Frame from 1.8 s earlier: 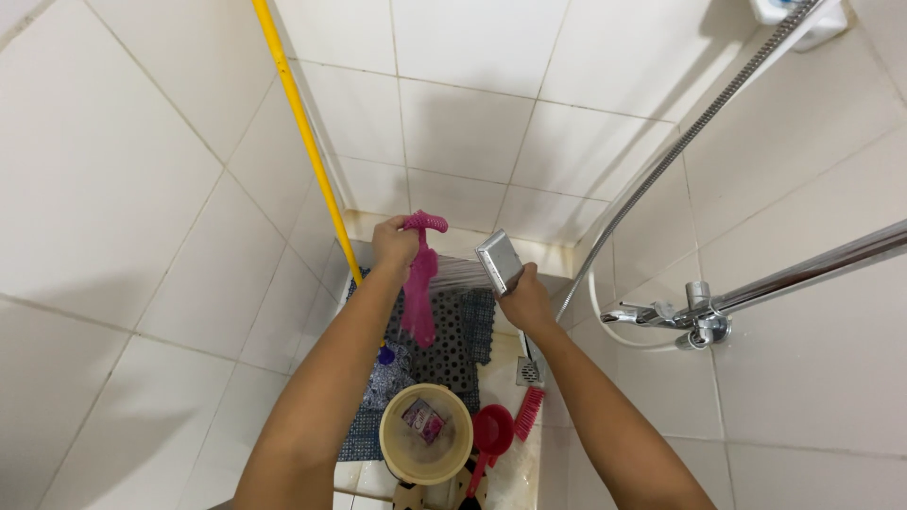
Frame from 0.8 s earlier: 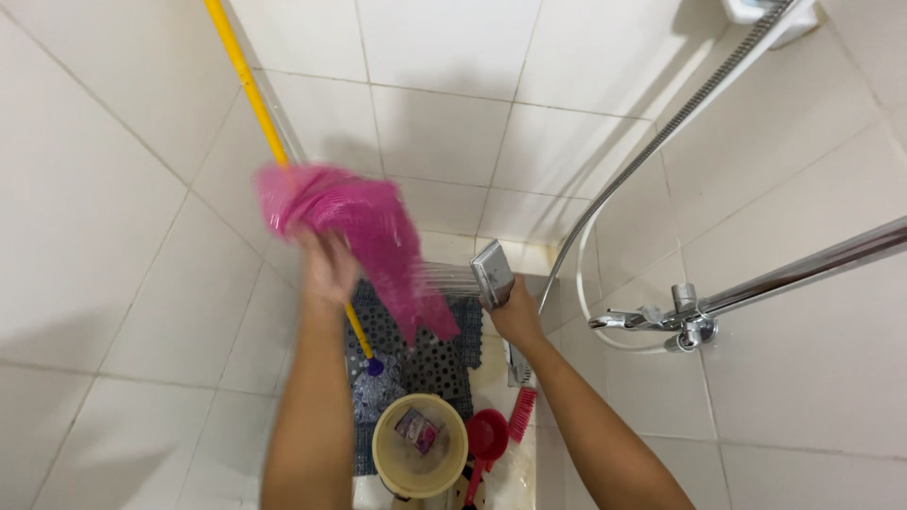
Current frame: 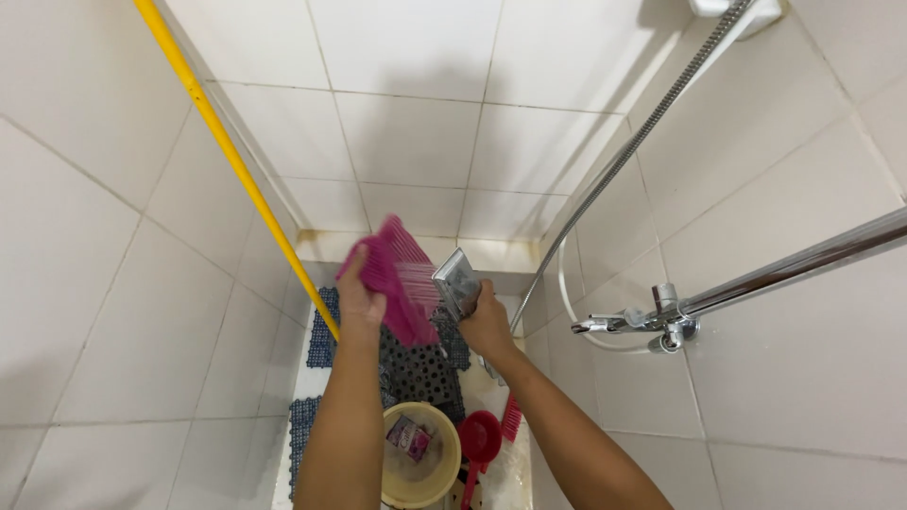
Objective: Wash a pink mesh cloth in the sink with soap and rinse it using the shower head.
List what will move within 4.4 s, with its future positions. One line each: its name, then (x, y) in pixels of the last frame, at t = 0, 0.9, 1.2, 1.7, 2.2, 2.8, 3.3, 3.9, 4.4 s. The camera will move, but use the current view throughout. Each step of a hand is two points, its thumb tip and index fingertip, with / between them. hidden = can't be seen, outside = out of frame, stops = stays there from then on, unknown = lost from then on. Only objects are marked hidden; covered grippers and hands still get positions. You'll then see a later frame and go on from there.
pink mesh cloth: (398, 280) (394, 277) (407, 283) (411, 255) (415, 325) (434, 286) (429, 298) (456, 293) (438, 315)
chrome handheld shower head: (458, 285) (467, 274) (460, 272) (453, 278) (455, 269) (438, 317) (434, 319) (468, 318) (466, 319)
chrome faucet valve handle: (679, 329) (679, 329) (679, 329) (679, 329) (679, 329) (679, 329) (679, 329) (679, 329) (688, 345)
left hand: (369, 253)/(372, 247) (385, 246)/(387, 243) (402, 250)/(383, 251) (420, 243)/(388, 244) (482, 274)/(435, 253) (447, 293)/(432, 293) (438, 291)/(428, 295) (465, 289)/(451, 294) (467, 291)/(453, 294)
right hand: (463, 315)/(475, 293) (461, 301)/(483, 276) (449, 302)/(478, 277) (444, 302)/(478, 283) (446, 292)/(474, 282) (446, 340)/(440, 309) (435, 276)/(429, 294) (708, 320)/(700, 326) (655, 320)/(666, 310)

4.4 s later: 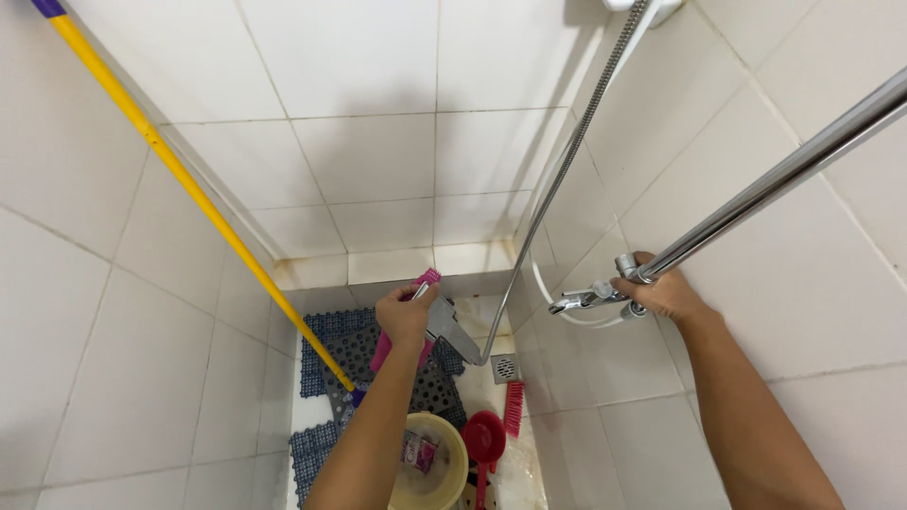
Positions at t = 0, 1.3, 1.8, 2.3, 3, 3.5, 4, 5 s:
pink mesh cloth: (411, 315) (405, 295) (398, 278) (550, 258) (875, 98) outside (737, 181) (423, 233)
chrome handheld shower head: (438, 315) (416, 280) (434, 150) outside hidden hidden hidden hidden
chrome faucet valve handle: (641, 297) (808, 274) stops
left hand: (435, 287)/(422, 293) (415, 250)/(400, 255) (399, 210)/(403, 207) (590, 94)/(616, 120) outside unknown
right hand: (612, 285)/(622, 275) (433, 323)/(442, 292) (440, 233)/(465, 225) (620, 29)/outside unknown

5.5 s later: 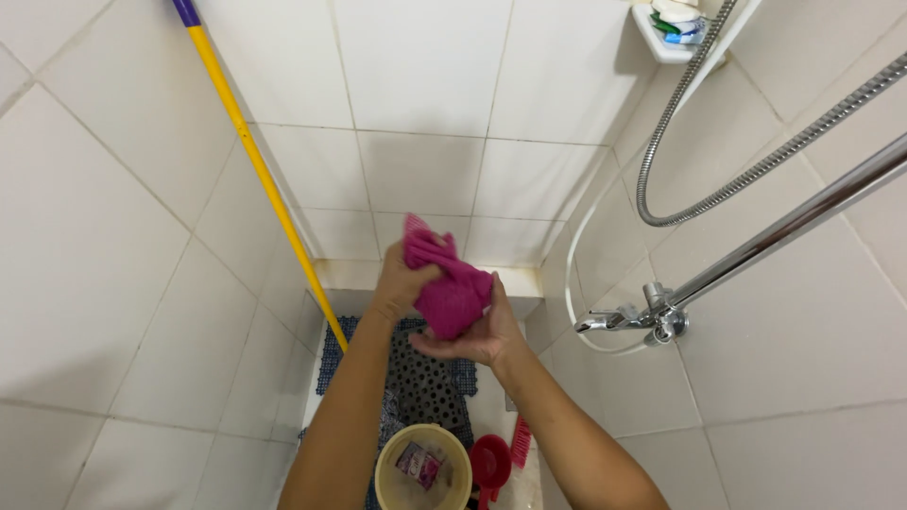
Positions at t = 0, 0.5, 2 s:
pink mesh cloth: (448, 283) (413, 287) (410, 255)
left hand: (442, 267)/(441, 245) (409, 242)/(416, 257) (383, 195)/(415, 220)
right hand: (489, 277)/(440, 301) (412, 291)/(421, 290) (517, 298)/(507, 291)

